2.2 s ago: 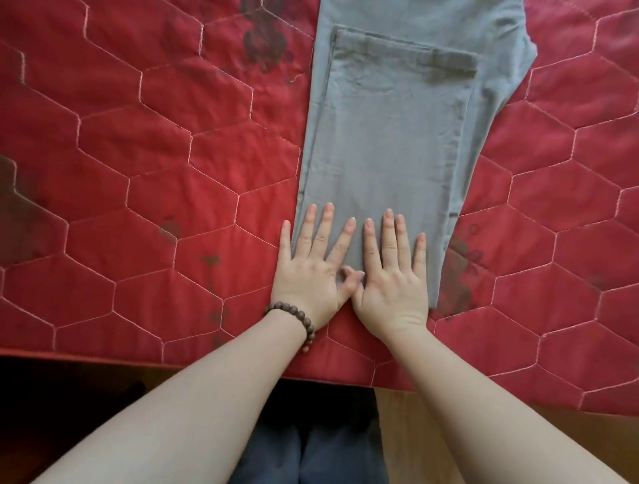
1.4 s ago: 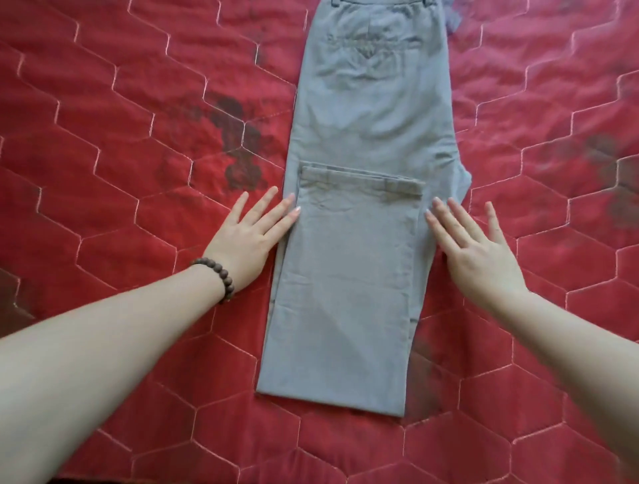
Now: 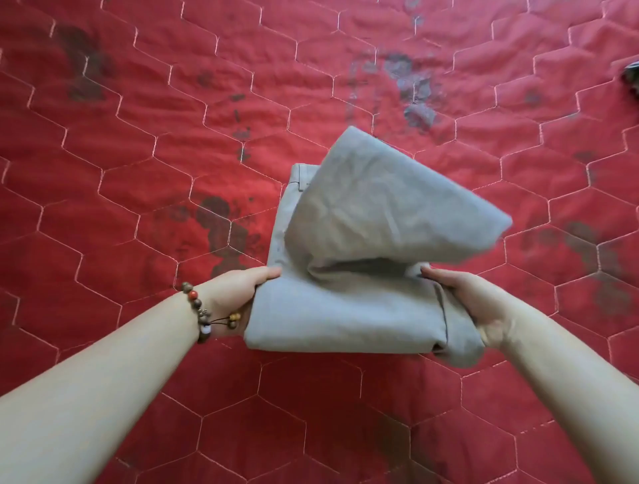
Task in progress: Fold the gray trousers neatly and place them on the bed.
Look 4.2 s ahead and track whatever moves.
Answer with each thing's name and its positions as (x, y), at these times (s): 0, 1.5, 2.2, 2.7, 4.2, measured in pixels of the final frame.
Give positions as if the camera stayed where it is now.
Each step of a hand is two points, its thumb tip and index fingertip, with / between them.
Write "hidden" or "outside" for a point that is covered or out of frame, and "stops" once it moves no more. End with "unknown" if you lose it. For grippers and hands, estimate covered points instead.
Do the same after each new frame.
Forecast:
gray trousers: (364, 269) (349, 273) (344, 269) (343, 265) (347, 274)
left hand: (282, 275)/(293, 296) (287, 237)/(290, 242) (278, 337)/(277, 345) (272, 348)/(271, 355) (273, 329)/(259, 351)
right hand: (420, 276)/(398, 291) (388, 239)/(389, 239) (424, 361)/(432, 366) (449, 380)/(451, 388) (345, 354)/(342, 313)

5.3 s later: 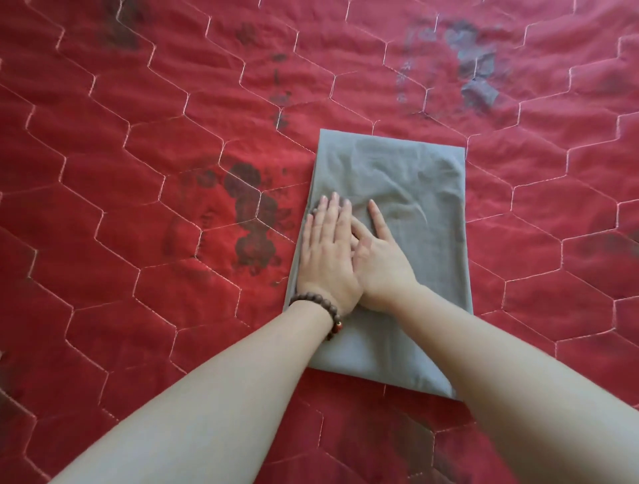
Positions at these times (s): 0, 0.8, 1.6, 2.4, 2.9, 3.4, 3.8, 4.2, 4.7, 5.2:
gray trousers: (394, 254) (387, 254) (370, 254) (315, 271) (319, 266) (319, 266) (308, 271) (318, 285) (402, 453) hidden
left hand: (360, 236)/(344, 200) (358, 247)/(337, 206) (340, 350)/(355, 323) (273, 312)/(252, 274) (284, 319)/(252, 279) (293, 324)/(253, 275) (270, 310)/(241, 274) (242, 304)/(227, 266) (261, 411)/(263, 331) outside
right hand: (329, 264)/(318, 219) (380, 330)/(384, 287) (380, 366)/(409, 327) (305, 284)/(291, 248) (252, 261)/(232, 232) (299, 330)/(283, 292) (385, 242)/(401, 199) (391, 265)/(401, 204) (566, 477)/(576, 383) unknown

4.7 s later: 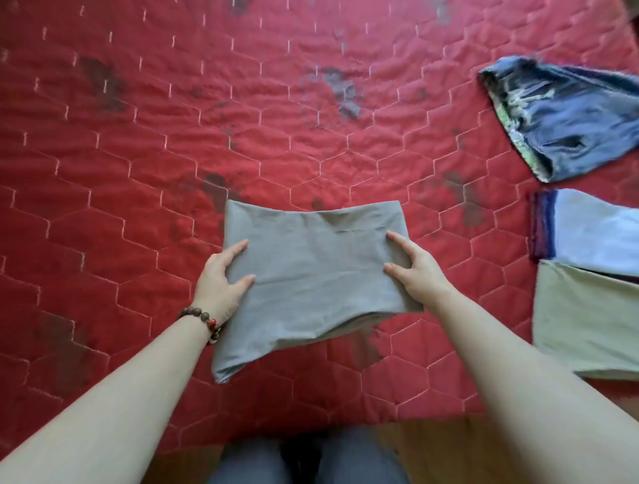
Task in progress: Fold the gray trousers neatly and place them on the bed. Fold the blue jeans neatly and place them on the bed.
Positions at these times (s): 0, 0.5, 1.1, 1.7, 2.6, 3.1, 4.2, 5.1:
gray trousers: (315, 271) outside (636, 334) (631, 332) (634, 329) (634, 329) hidden hidden
blue jeans: (569, 115) (569, 115) (569, 115) (569, 115) (569, 115) (569, 115) (592, 114) hidden
left hand: (252, 278)/(246, 242) (548, 311)/(552, 262) (574, 323)/(569, 298) (566, 322)/(570, 303) (601, 388)/(562, 333) (629, 348)/(575, 305) (528, 198)/(487, 163) unknown
right hand: (384, 270)/(386, 234) outside outside outside (614, 355)/(620, 320) outside (556, 159)/(547, 150) unknown

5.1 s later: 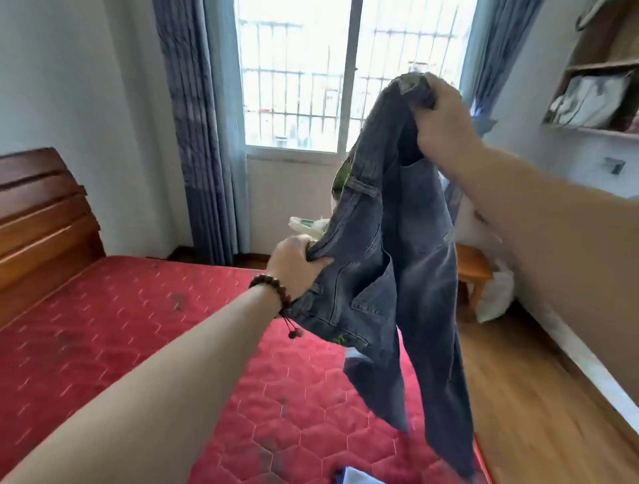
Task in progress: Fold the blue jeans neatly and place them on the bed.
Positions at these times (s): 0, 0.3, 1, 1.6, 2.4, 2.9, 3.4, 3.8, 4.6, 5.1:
blue jeans: (399, 259) (311, 223) outside outside outside (40, 243) outside outside outside outside
left hand: (328, 258)/(322, 257) (210, 73)/(187, 89) outside outside outside outside outside outside outside outside
right hand: (406, 97)/(396, 100) outside outside outside outside outside (84, 34)/(120, 28) (117, 66)/(123, 53) (44, 96)/(56, 108) outside

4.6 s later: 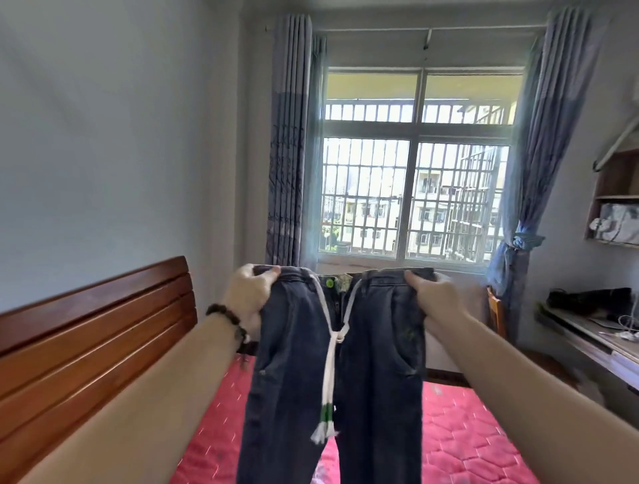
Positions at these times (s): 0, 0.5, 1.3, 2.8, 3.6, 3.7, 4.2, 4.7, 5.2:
blue jeans: (339, 384) (315, 386) (283, 403) outside hidden hidden hidden outside outside
left hand: (278, 268)/(278, 273) (328, 272)/(323, 256) (250, 253)/(249, 252) outside outside unknown
right hand: (400, 273)/(404, 278) (353, 238)/(314, 263) (328, 284)/(327, 270) outside unknown

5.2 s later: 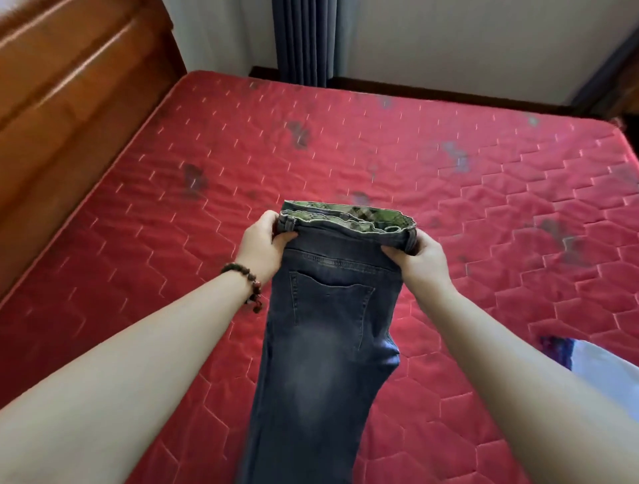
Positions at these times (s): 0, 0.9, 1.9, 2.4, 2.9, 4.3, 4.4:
blue jeans: (324, 354) (326, 320) (317, 300) (317, 311) (309, 338) (287, 382) (287, 384)
left hand: (292, 233)/(287, 228) (303, 265)/(294, 269) (288, 267)/(278, 279) (283, 318)/(268, 328) (271, 430)/(252, 440) outside outside
right hand: (381, 251)/(384, 237) (354, 275)/(368, 256) (304, 301)/(314, 282) (295, 331)/(303, 308) (287, 422)/(301, 395) outside outside

